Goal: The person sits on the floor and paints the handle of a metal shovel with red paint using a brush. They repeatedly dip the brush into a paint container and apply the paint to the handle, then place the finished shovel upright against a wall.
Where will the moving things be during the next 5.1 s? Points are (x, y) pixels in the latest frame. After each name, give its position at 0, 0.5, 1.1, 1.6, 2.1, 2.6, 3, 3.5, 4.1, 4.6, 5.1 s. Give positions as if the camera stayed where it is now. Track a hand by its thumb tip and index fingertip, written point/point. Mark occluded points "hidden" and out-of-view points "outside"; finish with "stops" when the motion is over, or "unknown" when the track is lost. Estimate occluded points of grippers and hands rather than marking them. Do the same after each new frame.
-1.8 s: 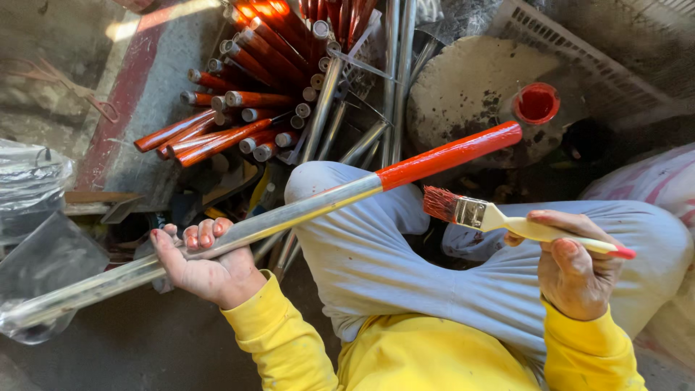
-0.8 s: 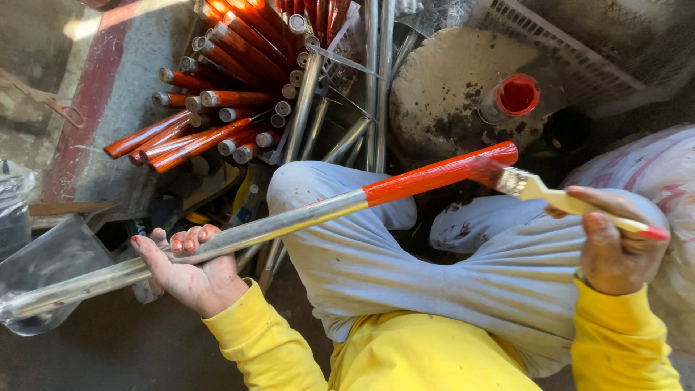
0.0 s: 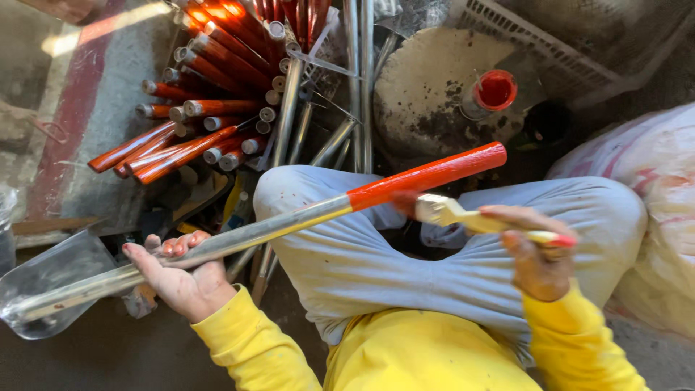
metal shovel with red handle: (252, 235) (246, 240) (240, 253) (239, 262) (243, 258) (228, 262) (229, 273) (228, 278) (235, 277) (228, 283) (221, 274)
paintbrush with cream handle: (478, 222) (672, 201) (452, 249) (450, 228) (647, 187) (541, 240) (446, 245) (548, 202) (465, 235) (541, 207) (630, 204)
left hand: (122, 251)/(156, 245) (97, 275)/(139, 267) (125, 267)/(138, 272) (117, 294)/(129, 293) (102, 298)/(123, 300) (126, 283)/(145, 281) (122, 296)/(141, 293) (111, 307)/(128, 301) (112, 316)/(132, 307) (95, 342)/(118, 325) (109, 300)/(132, 298)
right hand: (507, 230)/(490, 210) outside (487, 261)/(469, 240) (482, 238)/(466, 217) (687, 204)/(663, 190) (605, 263)/(574, 243) (481, 254)/(457, 233) (572, 224)/(550, 201) (511, 243)/(485, 227) (569, 220)/(546, 202) (678, 241)/(644, 224)

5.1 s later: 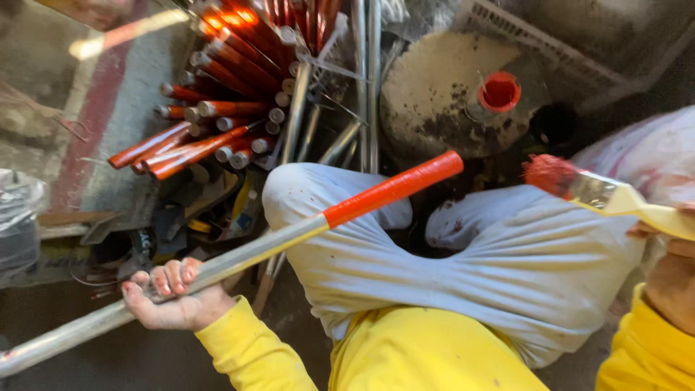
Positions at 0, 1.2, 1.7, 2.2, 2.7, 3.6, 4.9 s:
metal shovel with red handle: (228, 264) (243, 269) (239, 272) (244, 269) (233, 265) (222, 279) (239, 289)
paintbrush with cream handle: (641, 209) (598, 205) (460, 245) (605, 199) (638, 217) (537, 219) (500, 188)
left hand: (119, 283)/(141, 282) (114, 311)/(135, 297) (115, 315)/(133, 299) (97, 326)/(116, 306) (113, 295)/(137, 293) (140, 291)/(152, 295) (143, 305)/(156, 305)
right hand: (689, 248)/(655, 230) (629, 223)/(606, 209) (503, 249)/(476, 237) (659, 205)/(631, 198) (692, 245)/(657, 234) (590, 230)/(559, 220) (555, 211)/(530, 195)

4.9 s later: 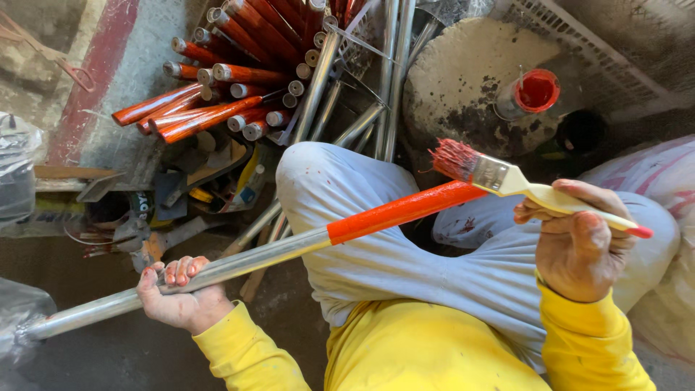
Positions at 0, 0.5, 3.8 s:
paintbrush with cream handle: (534, 191) (659, 164) (620, 114)
right hand: (594, 221)/(565, 202) outside/(691, 170) (631, 99)/(641, 108)

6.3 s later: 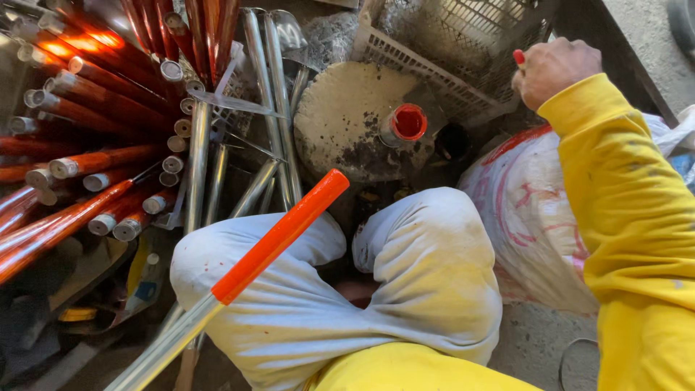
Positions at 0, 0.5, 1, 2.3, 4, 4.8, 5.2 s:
metal shovel with red handle: hidden hidden (193, 315) hidden (184, 317) (129, 361) (133, 344)
paintbrush with cream handle: (518, 74) (508, 131) (549, 107) (544, 105) (461, 118) (472, 130) (480, 141)
right hand: (511, 86)/(530, 81) (509, 104)/(532, 102) (598, 87)/(576, 97) (552, 91)/(551, 96) (471, 112)/(464, 110) (496, 127)/(486, 127) (492, 138)/(484, 139)

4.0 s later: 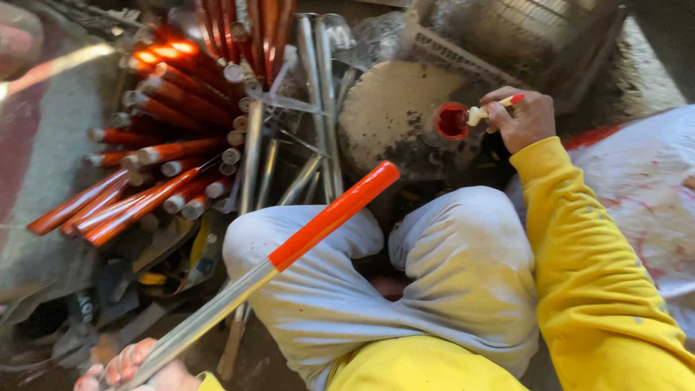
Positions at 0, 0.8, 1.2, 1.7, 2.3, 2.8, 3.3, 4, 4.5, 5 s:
metal shovel with red handle: (217, 307) (168, 344) (171, 329) (202, 294) (208, 297) (208, 316) (204, 321) (204, 320) (188, 326) (188, 326)
paintbrush with cream handle: (481, 113) (495, 124) (506, 135) (545, 125) (526, 200) (464, 229) (526, 211) (532, 207) (472, 212) (558, 212)
left hand: (79, 386)/(105, 387) (71, 379)/(88, 383) (69, 369)/(78, 375) (56, 368)/(81, 374) (63, 367)/(79, 364) (75, 363)/(89, 364) (73, 365)/(86, 367) (69, 369)/(82, 367) (52, 383)/(79, 376) (55, 377)/(85, 380)
right hand: (491, 105)/(484, 104) (521, 120)/(511, 120) (519, 131)/(510, 133) (571, 148)/(557, 146) (590, 211)/(559, 209) (511, 227)/(485, 221) (569, 220)/(540, 213) (584, 218)/(556, 209) (506, 210)/(486, 204) (618, 225)/(587, 219)

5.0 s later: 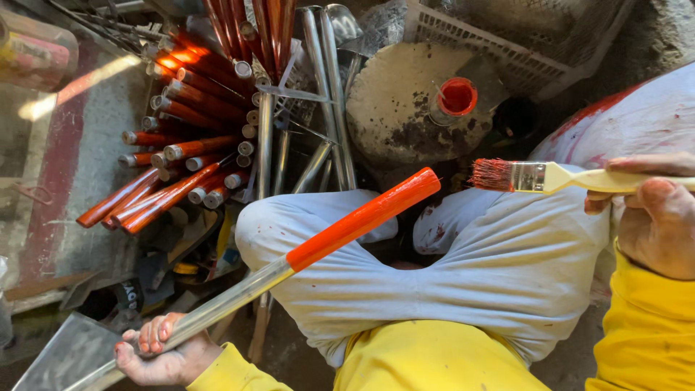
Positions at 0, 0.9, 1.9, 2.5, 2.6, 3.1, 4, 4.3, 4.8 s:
metal shovel with red handle: (223, 305) (215, 311) (216, 316) (218, 312) (218, 312) (191, 309) (165, 372) (194, 324) (198, 306)
paintbrush with cream handle: (586, 179) (441, 164) (423, 171) (477, 122) (487, 104) (509, 71) (491, 105) (495, 102) (486, 104)
left hand: (114, 346)/(139, 349) (106, 369)/(125, 368) (106, 373)/(126, 371) (112, 371)/(130, 369) (114, 369)/(129, 366) outside/(82, 385) outside outside outside/(81, 390)
right hand: (658, 188)/(623, 185) (427, 180)/(415, 156) (409, 180)/(407, 171) (457, 132)/(460, 121) (473, 114)/(476, 103) (504, 80)/(516, 82) (485, 109)/(497, 108) (489, 108)/(500, 108) (482, 108)/(492, 102)

